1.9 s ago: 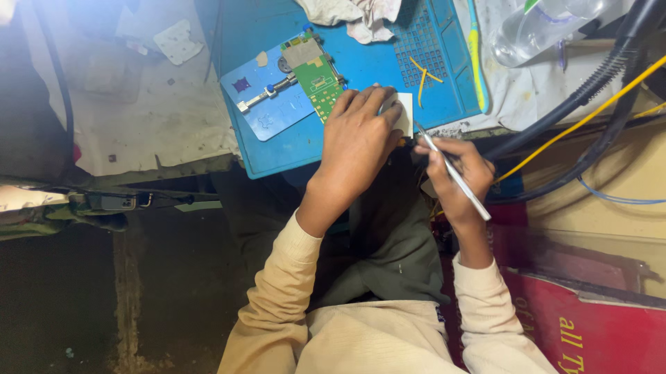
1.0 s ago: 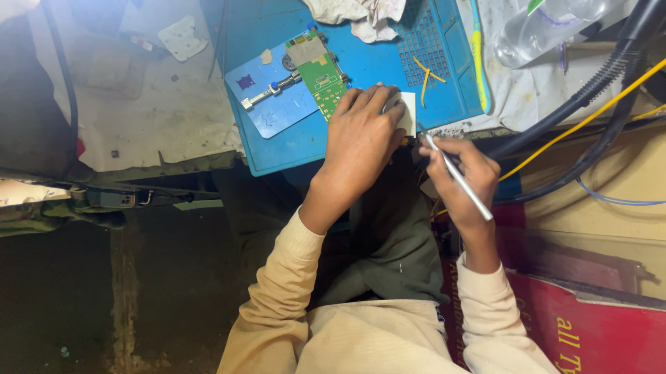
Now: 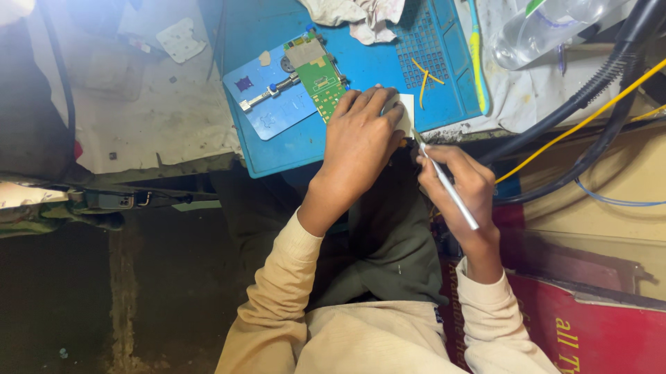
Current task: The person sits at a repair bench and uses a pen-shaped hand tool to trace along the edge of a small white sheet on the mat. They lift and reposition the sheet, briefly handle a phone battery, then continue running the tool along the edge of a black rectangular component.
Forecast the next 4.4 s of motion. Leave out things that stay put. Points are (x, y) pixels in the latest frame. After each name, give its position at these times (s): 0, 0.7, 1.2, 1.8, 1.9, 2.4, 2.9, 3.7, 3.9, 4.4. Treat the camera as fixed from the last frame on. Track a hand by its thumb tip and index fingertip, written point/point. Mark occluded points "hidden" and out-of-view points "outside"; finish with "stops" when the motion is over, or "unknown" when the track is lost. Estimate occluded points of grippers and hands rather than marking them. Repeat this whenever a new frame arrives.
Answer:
silver precision knife: (446, 183) (451, 180) (439, 184) (437, 186) (434, 179) (439, 188) (446, 182) (437, 181) stops

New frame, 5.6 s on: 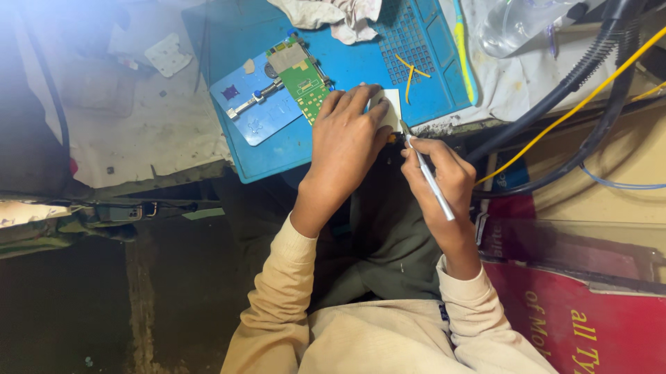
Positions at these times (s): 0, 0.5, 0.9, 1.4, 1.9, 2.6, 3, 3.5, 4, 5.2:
silver precision knife: (428, 173) (427, 173) (425, 172) (427, 172) (427, 170) (424, 167) (427, 166) (435, 161) (432, 163) (419, 120)
right hand: (408, 153)/(413, 140) (408, 149)/(412, 135) (405, 149)/(413, 135) (408, 146)/(414, 133) (407, 148)/(412, 136) (408, 145)/(413, 133) (406, 146)/(410, 131) (415, 136)/(417, 125) (411, 145)/(413, 129) (401, 109)/(407, 100)

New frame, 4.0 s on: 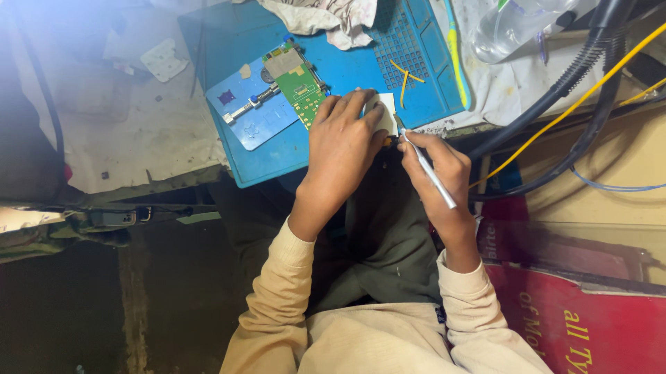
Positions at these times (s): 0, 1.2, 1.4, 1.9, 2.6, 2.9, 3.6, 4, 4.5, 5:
silver precision knife: (427, 166) (414, 124) (416, 119) (424, 115) (402, 126) (396, 127) hidden hidden hidden (407, 126)
small white rectangular display panel: (382, 114) (381, 113) (383, 112) (383, 111) (373, 111) (366, 121) hidden hidden hidden (385, 120)
left hand: (380, 136)/(379, 107) (380, 134)/(377, 107) (383, 131)/(381, 109) (384, 130)/(381, 107) (376, 134)/(375, 109) (376, 143)/(375, 104) (392, 126)/(386, 86) (389, 134)/(382, 95) (390, 153)/(386, 120) (397, 131)/(388, 82)
right hand: (406, 148)/(408, 132) (396, 113)/(402, 104) (401, 110)/(405, 101) (403, 103)/(409, 95) (385, 114)/(388, 99) (371, 109)/(368, 91) (368, 102)/(371, 87) (375, 101)/(382, 86) (380, 110)/(387, 100) (387, 80)/(394, 70)

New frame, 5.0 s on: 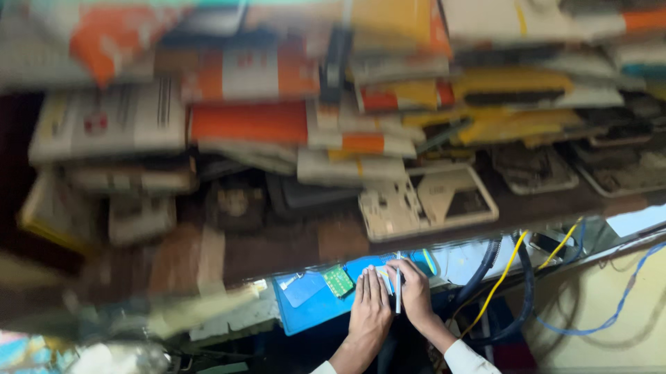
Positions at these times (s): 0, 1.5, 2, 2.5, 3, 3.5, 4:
silver precision knife: (399, 285) (423, 318) (425, 319) (421, 319) (435, 320) (427, 316) (424, 316)
left hand: (393, 287)/(382, 255) (388, 301)/(385, 284) stops
right hand: (381, 255)/(385, 248) (404, 293)/(404, 291) (403, 292)/(403, 293) (399, 293)/(401, 293) (413, 296)/(410, 293) (405, 291)/(405, 289) (405, 293)/(404, 289)

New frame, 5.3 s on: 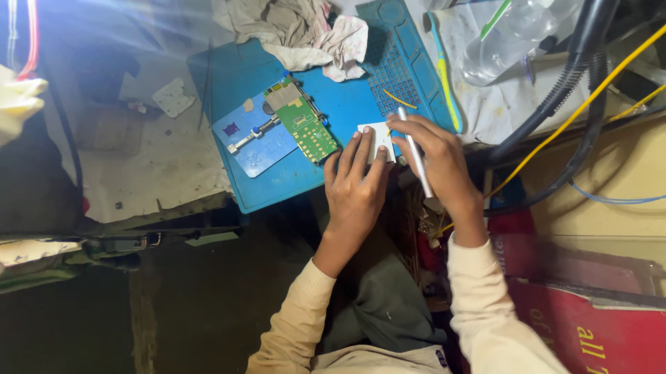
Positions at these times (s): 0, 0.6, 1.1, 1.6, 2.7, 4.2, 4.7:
silver precision knife: (414, 151) (417, 139) (427, 147) (431, 146) (419, 141) (453, 248) (436, 210)
left hand: (386, 167)/(380, 149) (392, 161)/(385, 144) (398, 161)/(393, 144) (395, 163)/(392, 145) (390, 166)/(392, 145) (385, 169)/(382, 160) (383, 171)/(376, 168)
right hand: (400, 140)/(399, 125) (404, 132)/(404, 117) (409, 139)/(408, 126) (410, 129)/(412, 120) (404, 132)/(409, 123) (441, 227)/(441, 218) (414, 189)/(417, 177)

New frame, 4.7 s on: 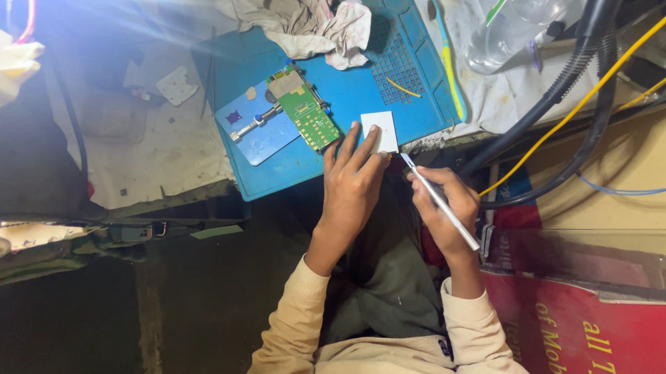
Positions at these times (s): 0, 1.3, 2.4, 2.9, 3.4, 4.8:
silver precision knife: (439, 202) (432, 203) (414, 193) (422, 206) (430, 202) (450, 171)
left hand: (386, 162)/(379, 160) (387, 162)/(378, 161) (378, 165)/(385, 155) (392, 169)/(378, 161) (388, 159)/(381, 128) (383, 149)/(379, 127)
right hand: (417, 180)/(420, 168) (407, 177)/(411, 166) (398, 167)/(401, 155) (403, 177)/(409, 168) (411, 176)/(415, 168) (424, 159)/(423, 147)

